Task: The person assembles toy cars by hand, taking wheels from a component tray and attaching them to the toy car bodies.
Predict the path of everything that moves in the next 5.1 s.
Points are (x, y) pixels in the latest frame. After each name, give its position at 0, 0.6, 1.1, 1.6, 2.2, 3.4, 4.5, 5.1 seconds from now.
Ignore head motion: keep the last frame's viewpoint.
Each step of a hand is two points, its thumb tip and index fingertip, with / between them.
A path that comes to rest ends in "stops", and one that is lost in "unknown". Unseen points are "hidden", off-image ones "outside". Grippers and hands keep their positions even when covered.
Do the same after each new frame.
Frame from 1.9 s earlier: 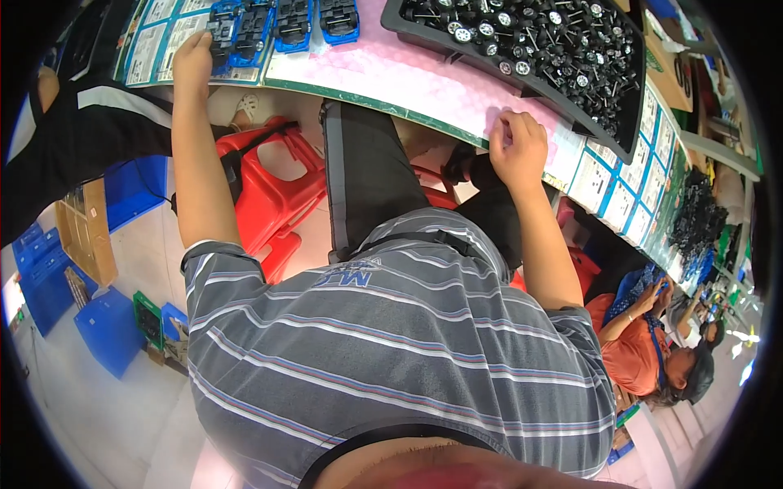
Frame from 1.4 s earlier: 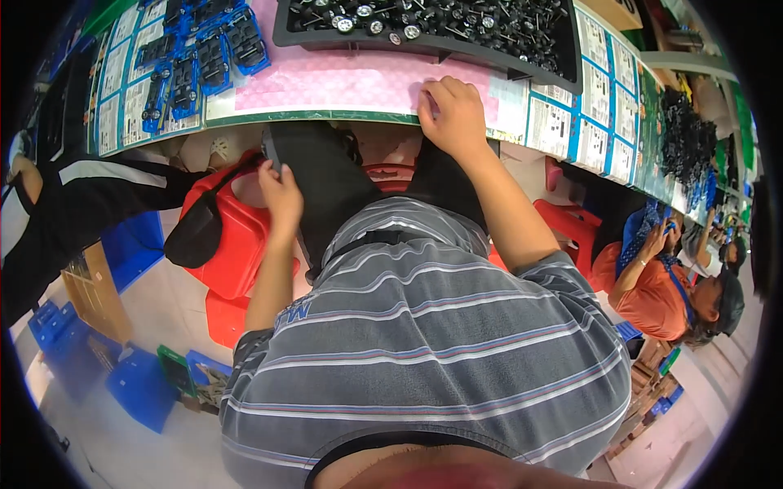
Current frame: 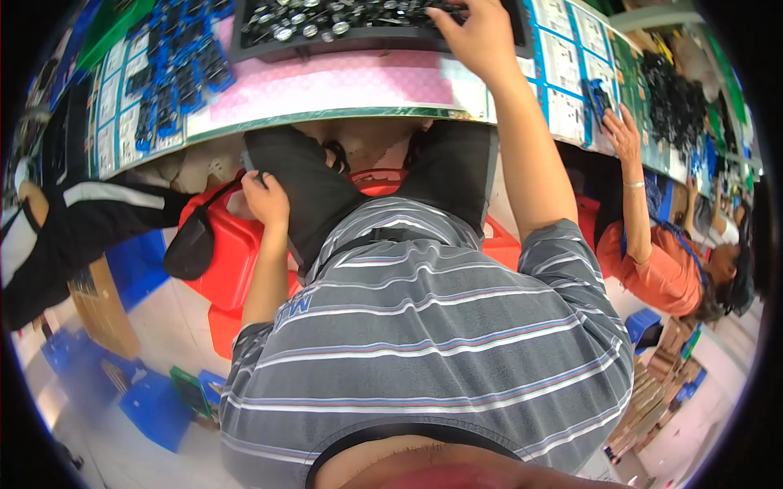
blue toy car: (599, 103) (604, 105) (590, 103) (417, 113) (356, 126) (365, 121) (141, 155) (155, 120)
axle with black wheels: (450, 11) (614, 119) (593, 119) (438, 129) (395, 132) hidden (161, 159) hidden
axle with black wheels: hidden hidden hidden hidden (443, 5) (361, 114) (130, 150) hidden
left hand: (268, 174)/(258, 172) (262, 170)/(253, 169) (314, 144)/(312, 139) (424, 137)/(426, 126) (379, 137)/(385, 129) (396, 146)/(394, 137) (138, 158)/(140, 151) (145, 117)/(146, 122)
right hand: (439, 11)/outside (606, 121)/(623, 114) (579, 121)/(598, 111) (431, 158)/(443, 107) (441, 4)/outside (363, 137)/(375, 110) (429, 81)/(440, 86) (428, 83)/(438, 85)

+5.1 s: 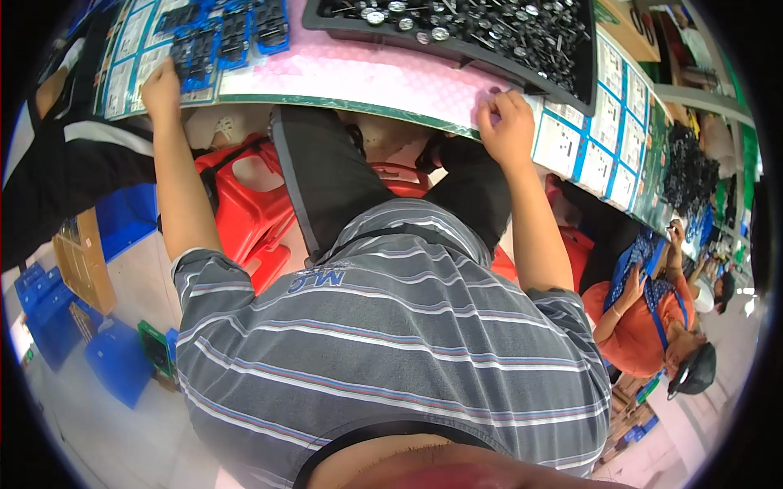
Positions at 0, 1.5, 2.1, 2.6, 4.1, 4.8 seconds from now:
axle with black wheels: hidden (570, 65) (573, 52) hidden (640, 174) (632, 173)
left hand: (169, 58)/(169, 63) (322, 128)/(318, 130) (316, 134)/(312, 136) (318, 132)/(314, 133) (309, 128)/(304, 129) (337, 128)/(335, 126)
right hand: (487, 105)/(496, 110) (571, 66)/(578, 40) (568, 57)/(581, 35) (579, 133)/(597, 129) (630, 166)/(649, 169) (621, 166)/(639, 168)

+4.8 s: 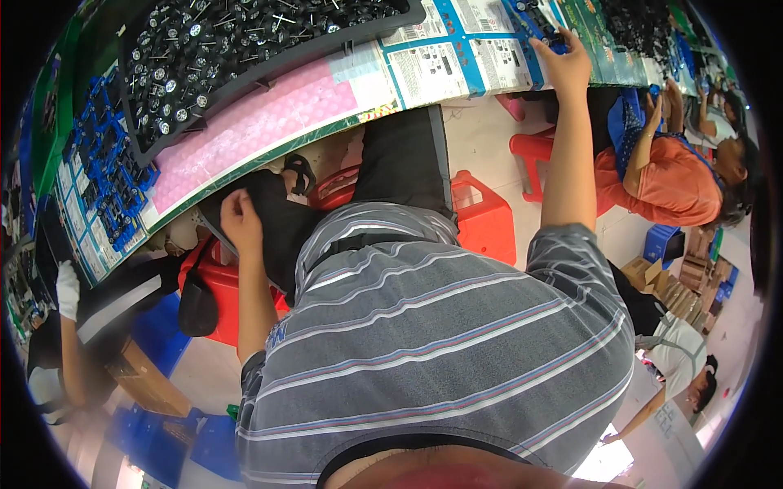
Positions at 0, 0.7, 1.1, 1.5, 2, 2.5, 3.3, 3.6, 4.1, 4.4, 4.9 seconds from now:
blue toy car: (538, 23) (314, 168) (279, 195) (275, 199) (276, 199) (276, 190) (123, 258) (109, 241) (114, 218) (115, 221) (113, 230)
axle with black wheels: (554, 40) (356, 152) (318, 177) (316, 182) (315, 181) (310, 174) (144, 244) hidden hidden hidden hidden
left hand: (246, 193)/(245, 191) (311, 184)/(285, 133) (299, 205)/(279, 159) (298, 204)/(276, 162) (299, 206)/(283, 170) (297, 196)/(284, 161) (124, 259)/(120, 248) (105, 240)/(109, 233) (109, 218)/(111, 216) (110, 222)/(113, 220) (200, 229)/(202, 224)
right hand: (535, 41)/(559, 30) (353, 179)/(346, 125) (320, 207)/(303, 150) (314, 215)/(291, 157) (314, 217)/(301, 160) (313, 213)/(294, 140) (358, 80)/(357, 73) (361, 82)/(358, 74) stops

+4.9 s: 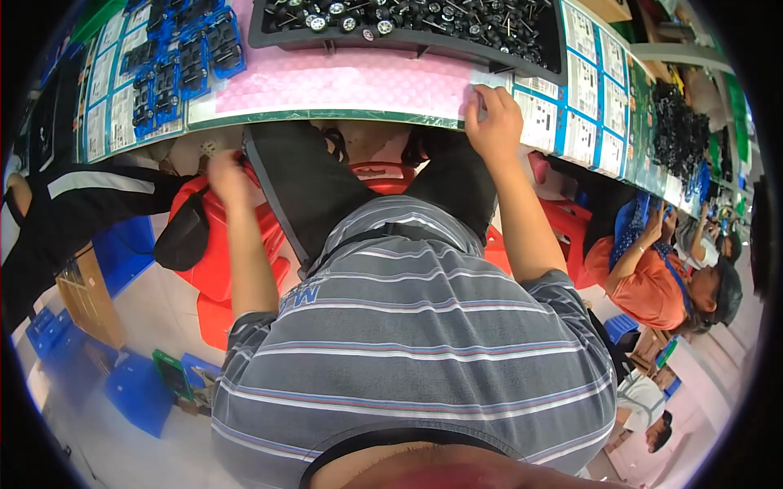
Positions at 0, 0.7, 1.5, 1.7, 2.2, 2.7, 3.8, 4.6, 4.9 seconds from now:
blue toy car: hidden hidden (632, 142) (632, 142) (632, 142) (638, 146) (455, 121) (404, 122) (399, 122)
axle with black wheels: hidden hidden hidden (515, 23) (545, 32) (626, 130) (469, 132) hidden hidden
axle with black wheels: hidden hidden hidden hidden hidden hidden hidden (417, 88) (385, 114)
left hand: (235, 146)/(238, 143) (280, 144)/(275, 150) (274, 139)/(270, 146) (274, 139)/(269, 146) (272, 138)/(268, 147) (264, 142)/(257, 150) (447, 124)/(453, 115) (425, 135)/(422, 129) (423, 145)/(421, 135)
right hand: (487, 104)/(489, 95) (566, 356)/(603, 344) (517, 44)/(527, 19) (508, 26)/(511, 3) (536, 31)/(546, 24) (608, 123)/(631, 128) (471, 156)/(489, 103) (421, 118)/(438, 89) (396, 134)/(402, 94)

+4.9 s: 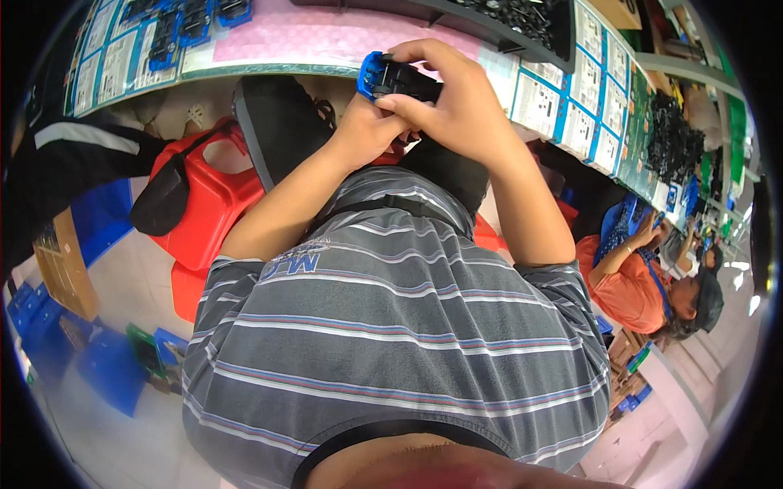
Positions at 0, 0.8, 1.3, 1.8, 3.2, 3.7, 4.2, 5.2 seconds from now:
blue toy car: (401, 81) (123, 90) (139, 50) (135, 55) stops
axle with black wheels: (385, 73) (110, 84) hidden hidden hidden hidden hidden hidden
left hand: (420, 111)/(419, 101) (116, 95)/(120, 87) (131, 43)/(134, 48) (124, 63)/(125, 64) (285, 106)/(283, 105) (292, 100)/(288, 97) (303, 100)/(298, 99) (287, 112)/(285, 111)
right hand: (395, 95)/(405, 55) (476, 59)/(482, 62) unknown

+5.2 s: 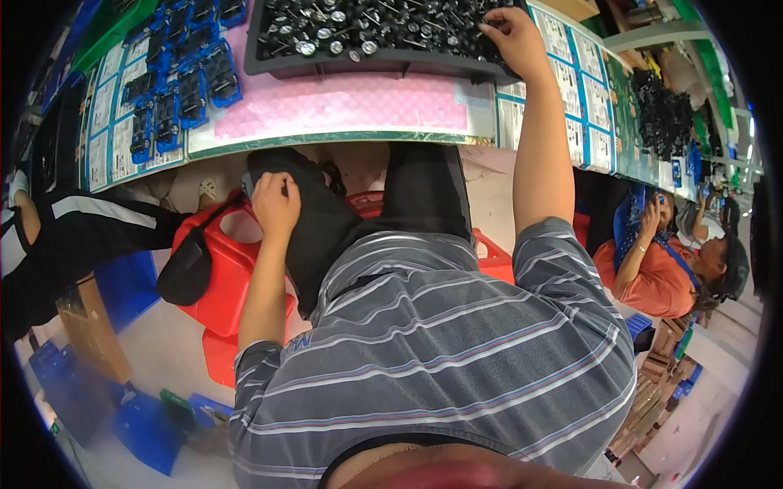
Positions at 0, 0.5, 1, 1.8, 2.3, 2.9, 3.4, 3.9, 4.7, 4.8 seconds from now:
blue toy car: hidden hidden (617, 138) (617, 138) (616, 137) (528, 160) (447, 160) (425, 156) (364, 163) (333, 165)
axle with black wheels: (492, 26) (542, 60) (562, 112) (571, 110) (572, 113) (572, 113) (569, 114) (424, 156) (338, 155) (306, 160)
left hand: (293, 180)/(291, 179) (284, 180)/(283, 182) (281, 174)/(280, 176) (277, 176)/(275, 178) (271, 178)/(268, 180) (476, 191)/(478, 165) (446, 163)/(451, 153) (434, 176)/(437, 170) (367, 170)/(361, 151) (334, 171)/(326, 146)
right hand: (483, 26)/(491, 17) (546, 42)/(550, 43) (551, 126)/(557, 111) (560, 111)/(569, 101) (611, 143)/(626, 143) (531, 186)/(549, 161) (548, 106)/(566, 101) (415, 170)/(426, 133) (424, 148)/(430, 127) (451, 105)/(456, 100)

